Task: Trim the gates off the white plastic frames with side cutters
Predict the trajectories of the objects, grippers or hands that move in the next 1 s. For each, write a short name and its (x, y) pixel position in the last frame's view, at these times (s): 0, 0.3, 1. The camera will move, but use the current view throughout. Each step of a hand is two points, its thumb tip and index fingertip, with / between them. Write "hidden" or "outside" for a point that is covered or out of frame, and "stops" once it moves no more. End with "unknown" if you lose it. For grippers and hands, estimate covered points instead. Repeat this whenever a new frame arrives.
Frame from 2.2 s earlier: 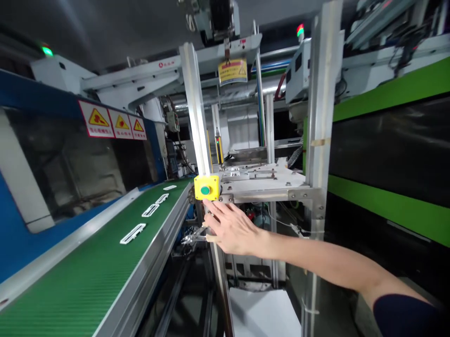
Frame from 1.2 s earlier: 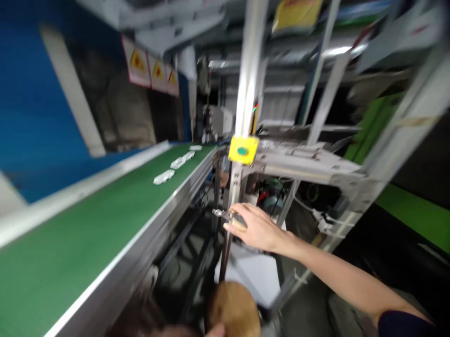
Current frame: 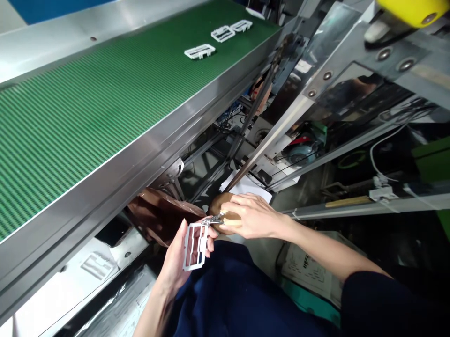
side cutters with cream handles: (224, 219) (225, 220) (228, 204)
white plastic frame: (196, 245) (197, 245) (194, 229)
left hand: (189, 221)/(214, 231) (192, 221)/(216, 232) (184, 212)/(201, 203)
right hand: (223, 227)/(225, 214) (226, 226)/(228, 215) (222, 216)/(228, 216)

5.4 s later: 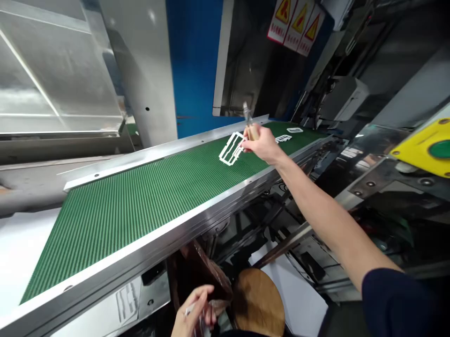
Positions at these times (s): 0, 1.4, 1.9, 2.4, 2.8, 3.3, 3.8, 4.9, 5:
side cutters with cream handles: (250, 124) (255, 282) (253, 290) (252, 287) (247, 292) (243, 301) outside outside outside
white plastic frame: hidden outside (207, 329) (199, 315) (204, 309) (203, 315) outside outside outside
white plastic frame: (232, 148) (228, 309) (231, 310) (233, 317) (230, 323) (227, 334) outside outside outside
right hand: (243, 149)/(241, 145) (243, 297)/(248, 296) (241, 318)/(248, 309) (246, 320)/(249, 308) (244, 324)/(245, 315) (238, 335)/(241, 327) outside outside outside

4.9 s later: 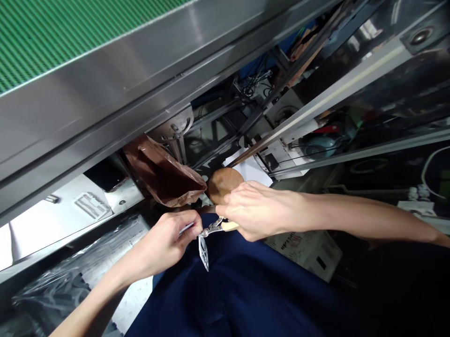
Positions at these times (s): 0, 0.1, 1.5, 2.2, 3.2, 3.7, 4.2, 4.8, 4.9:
side cutters with cream handles: (219, 226) (220, 223) (220, 206) (219, 190) hidden outside hidden (211, 149) (211, 149)
white plastic frame: (186, 227) (186, 227) (185, 233) (183, 219) hidden hidden hidden (185, 196) (182, 195)
white plastic frame: (203, 252) (203, 251) (190, 229) (185, 211) hidden hidden hidden (185, 196) (182, 195)
white plastic frame: outside outside outside outside outside outside outside (206, 187) (203, 190)
left hand: (200, 228)/(194, 240) (202, 226)/(194, 238) (188, 202)/(208, 211) (174, 190)/(191, 185) unknown
right hand: (245, 215)/(234, 216) (241, 216)/(237, 217) (228, 207)/(227, 204) (211, 206)/(215, 204) (198, 219)/(194, 212) outside unknown

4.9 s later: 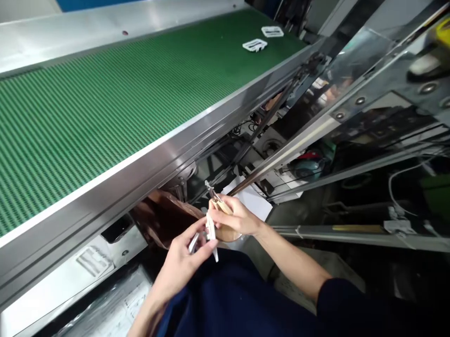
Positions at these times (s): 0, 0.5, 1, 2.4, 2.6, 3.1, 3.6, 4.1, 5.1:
side cutters with cream handles: (217, 199) (214, 205) (209, 217) (208, 247) (212, 249) (223, 259) (225, 256) (223, 249) (226, 243)
white plastic frame: (193, 242) (190, 266) (181, 243) (185, 264) (181, 267) (189, 266) (190, 263) (190, 262) (197, 278)
white plastic frame: (193, 242) (191, 264) (183, 243) (186, 263) (181, 266) (189, 266) (190, 263) (191, 262) (200, 275)
white plastic frame: (212, 235) (200, 236) (210, 248) (206, 286) (203, 286) (207, 289) (207, 286) (207, 285) (205, 271)
left hand: (213, 242)/(210, 220) (193, 235)/(202, 231) (204, 228)/(203, 231) (202, 261)/(202, 269) (199, 262)/(196, 271) (203, 261)/(199, 271) (204, 259)/(202, 269) (207, 257)/(204, 266) (197, 254)/(210, 244)
right hand: (211, 217)/(216, 215) (205, 225)/(211, 216) (208, 236)/(210, 228) (205, 271)/(206, 264) (213, 267)/(209, 258) (229, 261)/(231, 255) (232, 257)/(234, 251) (236, 248)/(241, 247) (231, 247)/(228, 241)

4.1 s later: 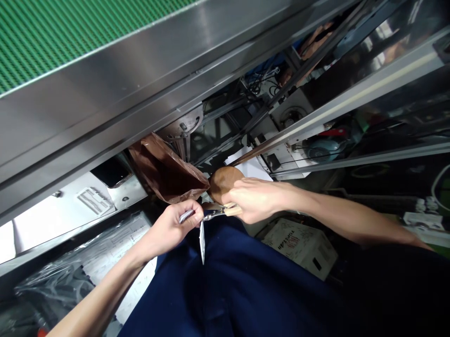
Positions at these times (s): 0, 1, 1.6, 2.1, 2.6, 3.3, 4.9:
side cutters with cream handles: (222, 210) (226, 205) (229, 191) (202, 187) (216, 182) (197, 206) (26, 246)
white plastic frame: (186, 216) (192, 232) (193, 230) (172, 224) (199, 212) (189, 227) hidden
white plastic frame: (186, 216) (195, 230) (197, 228) (175, 221) (202, 209) (190, 227) hidden
white plastic frame: (202, 241) (202, 227) (203, 226) (184, 207) (209, 200) (190, 225) hidden
left hand: (205, 214)/(201, 222) (194, 210)/(209, 204) (192, 209)/(205, 201) (170, 198)/(177, 188) (171, 192)/(190, 184) (168, 204)/(181, 204) outside
right hand: (237, 211)/(242, 211) (231, 209)/(228, 203) (227, 202)/(231, 203) (195, 205)/(200, 198) (212, 199)/(216, 193) (198, 217)/(194, 209) (30, 249)/(14, 238)

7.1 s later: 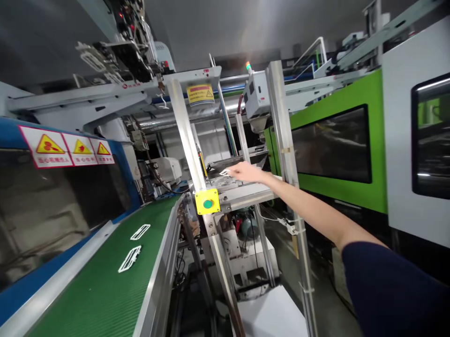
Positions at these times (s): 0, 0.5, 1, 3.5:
thin metal insert: (226, 172) (219, 184) hidden hidden
right hand: (230, 175)/(226, 175) (223, 190)/(225, 188) (230, 176)/(223, 174) (228, 177)/(222, 173)

